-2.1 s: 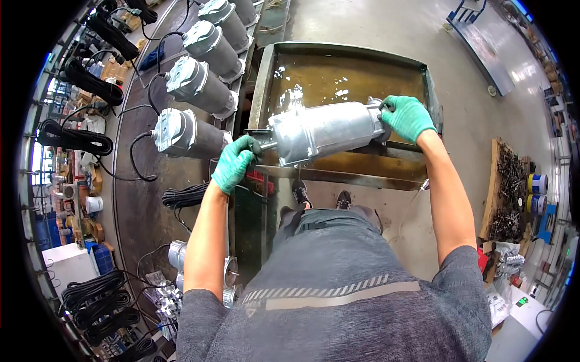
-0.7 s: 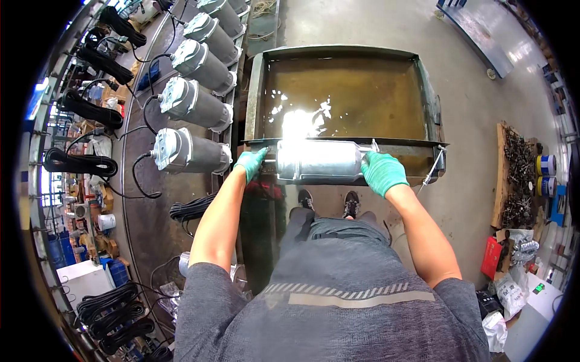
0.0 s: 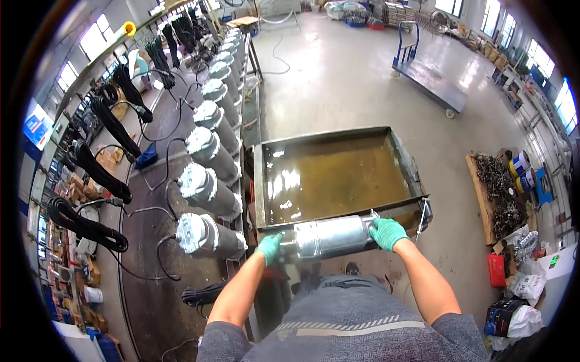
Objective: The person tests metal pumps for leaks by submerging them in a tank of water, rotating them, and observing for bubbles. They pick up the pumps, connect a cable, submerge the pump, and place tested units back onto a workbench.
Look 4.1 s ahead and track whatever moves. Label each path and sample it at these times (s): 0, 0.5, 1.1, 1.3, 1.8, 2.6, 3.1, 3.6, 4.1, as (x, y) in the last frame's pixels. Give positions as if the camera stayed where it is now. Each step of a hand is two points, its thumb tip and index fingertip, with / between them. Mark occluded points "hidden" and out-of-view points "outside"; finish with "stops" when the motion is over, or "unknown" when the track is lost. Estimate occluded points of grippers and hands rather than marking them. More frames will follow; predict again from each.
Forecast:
left hand: (282, 234)/(287, 240) (284, 235)/(284, 240) (282, 234)/(285, 237) (278, 244)/(279, 242) (277, 237)/(282, 249) (304, 245)/(291, 231) stops
right hand: (371, 227)/(375, 228) (371, 229)/(376, 229) (375, 226)/(379, 225) (372, 227)/(377, 225) (373, 226)/(378, 225) (382, 233)/(380, 232) (375, 239)/(381, 232) (383, 236)/(378, 229) (375, 231)/(385, 228)

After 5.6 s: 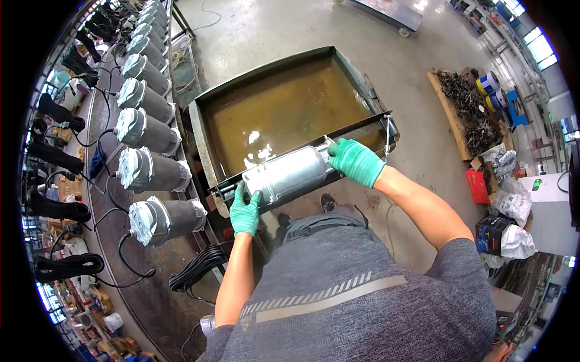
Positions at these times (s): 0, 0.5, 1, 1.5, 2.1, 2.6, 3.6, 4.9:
silver metal pump: (285, 176) (290, 176) (285, 178) (287, 177) (295, 174) (297, 165) (207, 291) (212, 290)
coiled black power cable: (196, 269) (196, 269) (196, 269) (196, 269) (199, 269) (187, 280) outside outside
slim metal hand tool: hidden (334, 153) (400, 138) (395, 133) hidden hidden hidden hidden
left hand: (258, 194)/(242, 183) (257, 194)/(241, 182) (249, 198)/(236, 186) (249, 199)/(234, 191) (208, 251)/(220, 257) (184, 279)/(184, 267) outside (133, 353)/(129, 361)
right hand: (340, 162)/(336, 161) (345, 154)/(336, 147) (404, 144)/(404, 143) (393, 137)/(397, 134) (331, 138)/(329, 138) (331, 133)/(329, 140) (230, 269)/(233, 272) (264, 188)/(267, 196)

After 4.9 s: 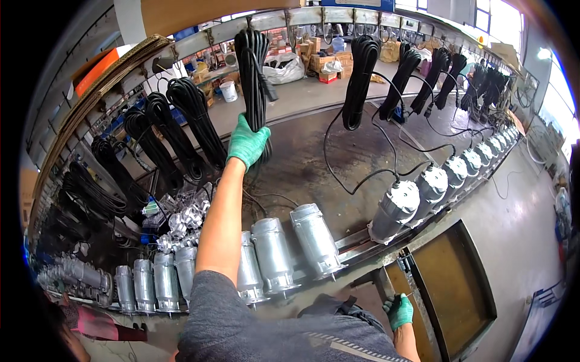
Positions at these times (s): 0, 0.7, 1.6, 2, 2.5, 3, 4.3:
silver metal pump: (395, 212) (395, 212) (395, 212) (395, 212) (395, 212) (395, 212) (418, 316)
coiled black power cable: (360, 81) (360, 81) (349, 78) (361, 83) (352, 100) (342, 172) (342, 172)
left hand: (263, 131)/(249, 117) (271, 132)/(250, 124) (352, 104)/(324, 86) (370, 120)/(354, 110) (370, 136)/(356, 125) (366, 169)/(358, 175) (413, 263)/(410, 274)
right hand: (404, 293)/(396, 295) (411, 316)/(407, 315) (424, 333)/(420, 332) (419, 330)/(415, 330) (426, 327)/(422, 327) (423, 340)/(419, 338) (436, 343)/(430, 347)

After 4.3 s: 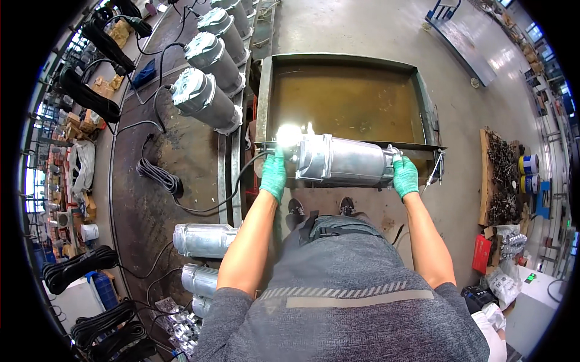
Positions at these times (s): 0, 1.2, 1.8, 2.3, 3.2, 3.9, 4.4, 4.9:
slim metal hand tool: hidden (437, 171) (412, 169) hidden hidden hidden hidden hidden
left hand: (277, 145)/(289, 152) (308, 171)/(300, 144) (309, 171)/(300, 145) (313, 170)/(303, 144) stops
right hand: (396, 154)/(395, 160) (432, 179)/(443, 176) (415, 173)/(417, 167) (397, 163)/(394, 158) (396, 159)/(398, 158) (397, 157)/(401, 153) (399, 155)/(403, 151) (394, 157)/(400, 152)

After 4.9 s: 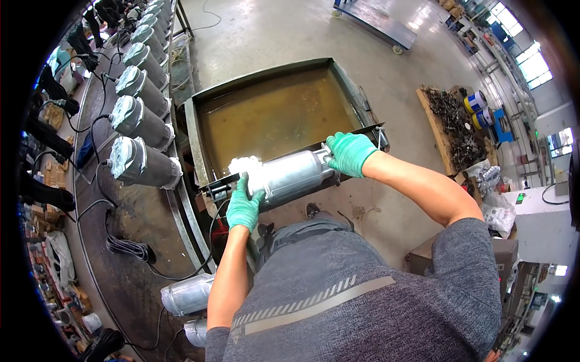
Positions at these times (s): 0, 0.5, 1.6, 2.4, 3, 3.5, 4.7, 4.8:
right hand: (330, 154)/(334, 147) (331, 157)/(324, 145) (324, 154)/(325, 148) (336, 158)/(329, 150) (333, 161)/(318, 153) (321, 163)/(336, 147) (325, 158)/(334, 150) (328, 160)/(336, 145)

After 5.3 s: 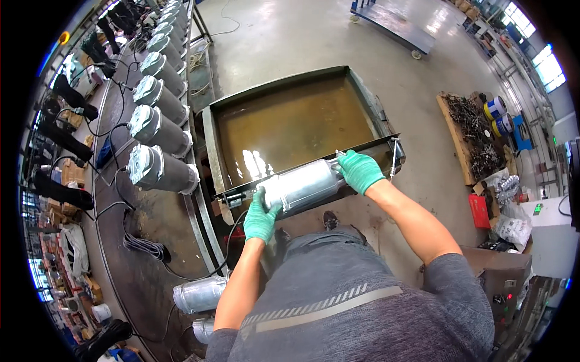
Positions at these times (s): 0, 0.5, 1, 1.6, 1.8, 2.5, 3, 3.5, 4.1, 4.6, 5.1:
silver air nozzle with hose: (394, 157) (394, 157) (395, 151) (349, 162) (341, 161) (337, 159) (337, 159) (366, 159) (397, 155) stops
left hand: (278, 207)/(261, 188) (273, 209)/(257, 189) (270, 210)/(254, 192) (275, 209)/(259, 189) (276, 210)/(258, 189) (272, 212)/(260, 192) (276, 213)/(260, 194) (272, 212)/(256, 191) (272, 211)/(254, 192) (228, 207)/(221, 204) (225, 195)/(226, 197)
right hand: (340, 166)/(343, 163) (373, 148)/(378, 147) (390, 133)/(387, 135) (347, 167)/(350, 160) (344, 166)/(346, 159) (343, 169)/(346, 160) (343, 169)/(346, 161) (366, 165)/(363, 155) (391, 141)/(395, 138) (343, 179)/(343, 148) (340, 160)/(339, 153)

